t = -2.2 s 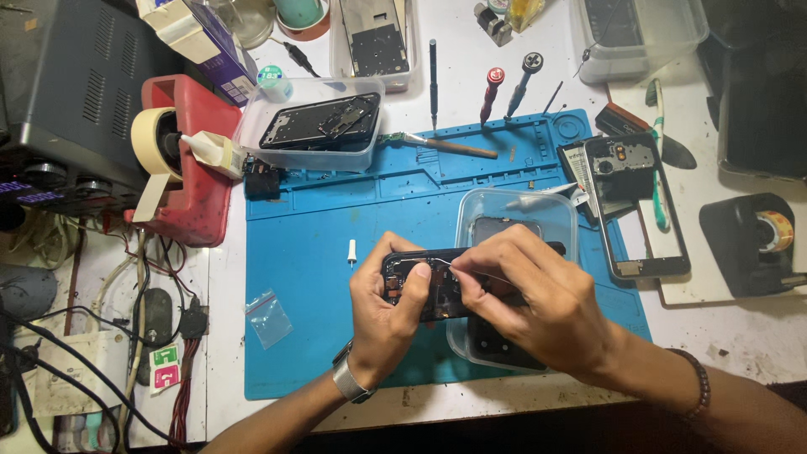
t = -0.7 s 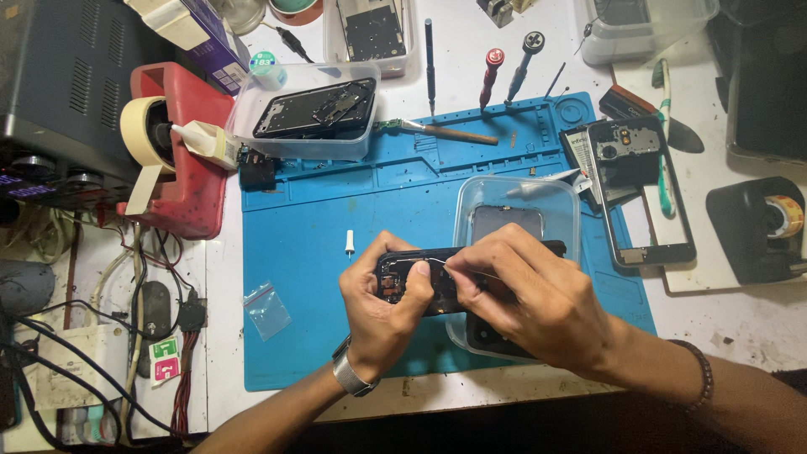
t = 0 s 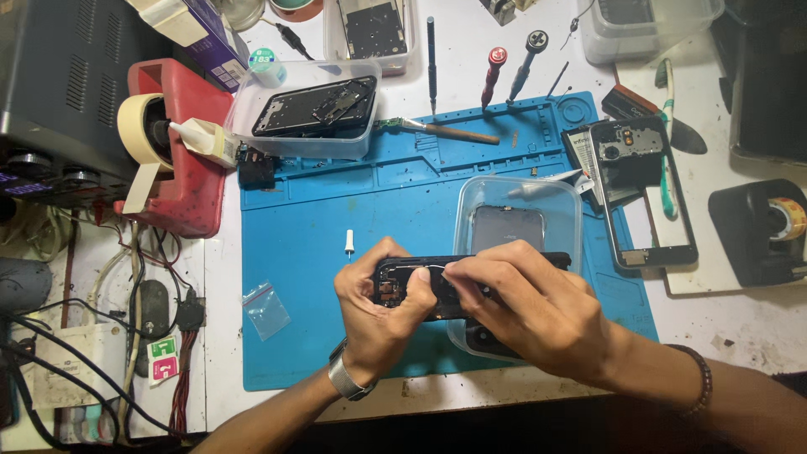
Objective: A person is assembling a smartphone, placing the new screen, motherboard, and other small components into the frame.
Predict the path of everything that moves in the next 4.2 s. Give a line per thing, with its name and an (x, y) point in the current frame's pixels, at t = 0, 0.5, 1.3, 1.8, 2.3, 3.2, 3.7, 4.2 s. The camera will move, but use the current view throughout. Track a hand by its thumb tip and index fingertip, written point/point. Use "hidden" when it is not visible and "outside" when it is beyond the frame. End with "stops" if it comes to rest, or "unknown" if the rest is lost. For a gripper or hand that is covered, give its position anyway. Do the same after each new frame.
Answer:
open smartphone frame with motherboard: (464, 286) (468, 293) (472, 297) (475, 287) (483, 310) (440, 286) (453, 268) (454, 266)
left hand: (425, 271)/(410, 289) (430, 281)/(414, 295) (440, 288)/(425, 302) (430, 259)/(419, 282) (443, 252)/(432, 265) (443, 239)/(459, 242) (450, 259)/(463, 236) (458, 267)/(469, 228)
right hand: (452, 281)/(457, 266) (448, 277)/(459, 264) (450, 289)/(458, 277) (457, 269)/(456, 241) (472, 259)/(465, 252) (478, 238)/(466, 241) (492, 223)/(494, 227) (484, 228)/(496, 221)

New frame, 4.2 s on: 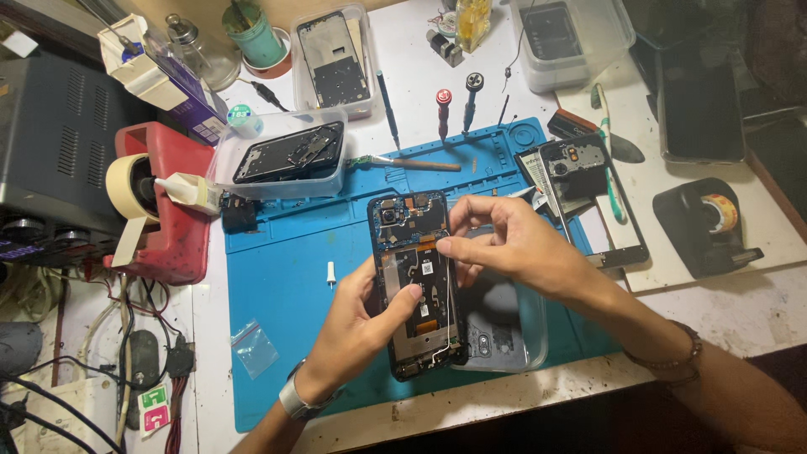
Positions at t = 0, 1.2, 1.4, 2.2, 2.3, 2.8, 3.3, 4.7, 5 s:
open smartphone frame with motherboard: (417, 285) (413, 278) (417, 279) (410, 278) (410, 278) (405, 279) (405, 280) (391, 267) (387, 265)
left hand: (419, 286)/(429, 249) (435, 297)/(377, 234) (443, 306)/(393, 240) (427, 292)/(376, 238) (427, 292)/(383, 236) (421, 294)/(396, 251) (420, 295)/(382, 243) (389, 266)/(386, 230) (385, 265)/(380, 229)
right hand: (440, 248)/(452, 241) (444, 267)/(431, 242) (447, 267)/(437, 246) (445, 272)/(432, 246) (445, 276)/(431, 244) (445, 269)/(426, 239) (449, 270)/(421, 238) (434, 276)/(420, 250) (437, 288)/(419, 245)

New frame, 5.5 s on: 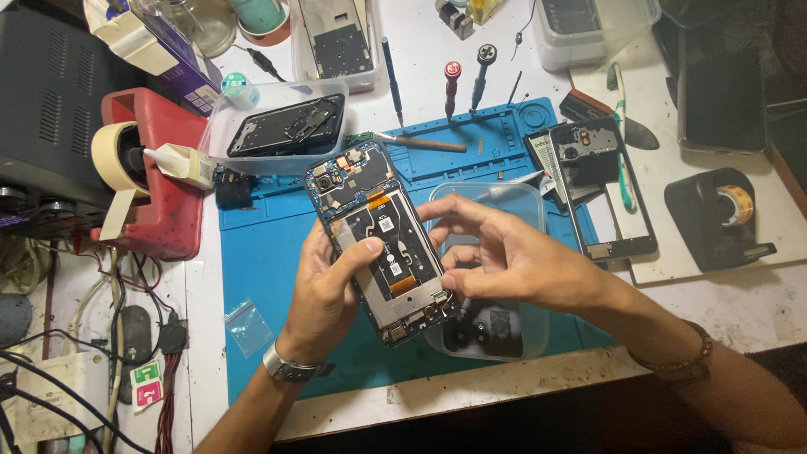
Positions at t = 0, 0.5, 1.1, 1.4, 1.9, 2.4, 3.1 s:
open smartphone frame with motherboard: (382, 243) (369, 236) (373, 234) (371, 235) (358, 214) (427, 271) (374, 245)
left hand: (376, 243)/(371, 202) (365, 238)/(355, 196) (371, 239)/(359, 196) (370, 238)/(357, 196) (362, 232)/(308, 181) (391, 261)/(420, 240) (371, 225)/(376, 199)
right hand: (443, 282)/(413, 219) (449, 282)/(404, 220) (453, 281)/(414, 226) (446, 281)/(410, 226) (451, 236)/(425, 213) (486, 184)/(476, 171) (490, 200)/(473, 165)

